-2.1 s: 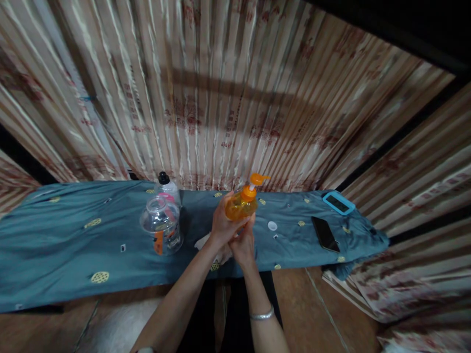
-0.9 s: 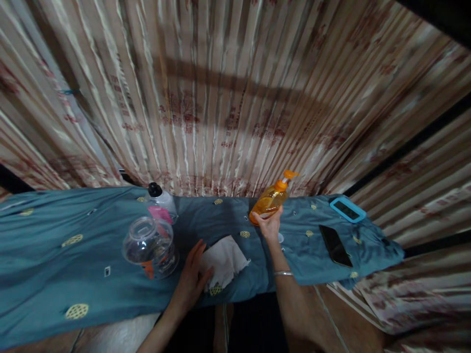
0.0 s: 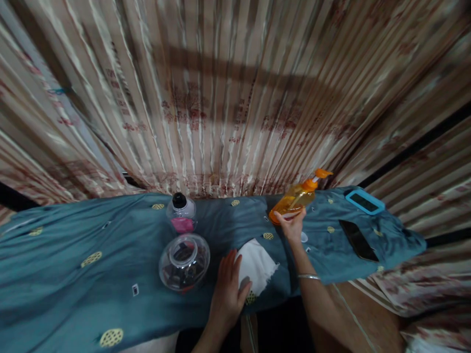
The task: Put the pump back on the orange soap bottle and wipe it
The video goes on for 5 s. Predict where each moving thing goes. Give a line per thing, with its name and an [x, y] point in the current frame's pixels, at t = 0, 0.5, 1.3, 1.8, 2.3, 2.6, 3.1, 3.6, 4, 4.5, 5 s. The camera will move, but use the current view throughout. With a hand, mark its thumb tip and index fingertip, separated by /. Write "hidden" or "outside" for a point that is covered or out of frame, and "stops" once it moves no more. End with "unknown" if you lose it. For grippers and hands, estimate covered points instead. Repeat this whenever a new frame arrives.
white paper tissue: [256, 265] [256, 265] [253, 266] [254, 280] [250, 272] [251, 270] [255, 274] stops
left hand: [245, 280]/[242, 256] [244, 283]/[247, 267] [246, 282]/[247, 265] [236, 270]/[232, 248] [250, 276]/[252, 257] [249, 291]/[248, 264] [245, 305]/[246, 274] [240, 303]/[243, 279] [240, 308]/[242, 281] [232, 315]/[240, 283] outside/[272, 340]
right hand: [275, 212]/[300, 205] [275, 211]/[299, 206] [258, 245]/[262, 236] [257, 264]/[258, 264] [253, 255]/[249, 242] [252, 255]/[251, 239] [265, 256]/[265, 239] [265, 259]/[268, 241] [268, 261]/[270, 245] [273, 305]/[291, 285] [281, 333]/[281, 308]

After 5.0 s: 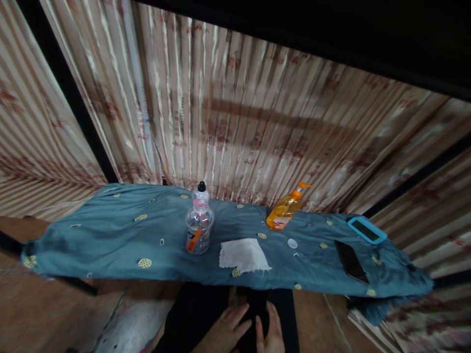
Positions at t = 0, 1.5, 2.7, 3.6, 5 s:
small clear bottle with pink label: [201, 199] [241, 216] [243, 239] stops
black bottle cap: [202, 186] [255, 196] [251, 222] stops
right hand: [259, 317]/[265, 304] [251, 199]/[251, 198] [242, 223]/[244, 221] [248, 226]/[250, 215] [246, 223]/[252, 222]

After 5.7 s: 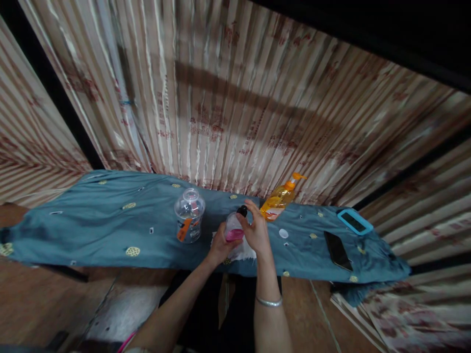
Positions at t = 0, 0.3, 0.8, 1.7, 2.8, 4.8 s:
black bottle cap: [242, 211] [242, 213] [243, 212] [262, 215] [264, 246] [264, 246]
left hand: [242, 240]/[233, 226] [243, 240]/[233, 226] [242, 240]/[233, 226] [242, 240]/[233, 226] [241, 243]/[229, 219] [201, 226]/[178, 202]
right hand: [239, 213]/[240, 207] [235, 213]/[245, 207] [239, 214]/[239, 204] [256, 219]/[257, 213] [263, 265]/[276, 256] [219, 310]/[215, 307]

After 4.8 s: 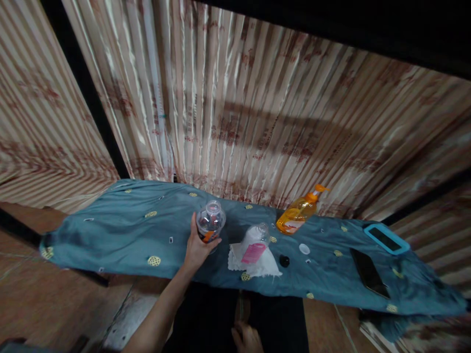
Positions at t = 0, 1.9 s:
large clear bottle with orange and silver label: [210, 223] [306, 301]
left hand: [219, 237]/[196, 211] [260, 255]/[249, 229]
right hand: [235, 328]/[230, 324] [344, 343]/[314, 316]

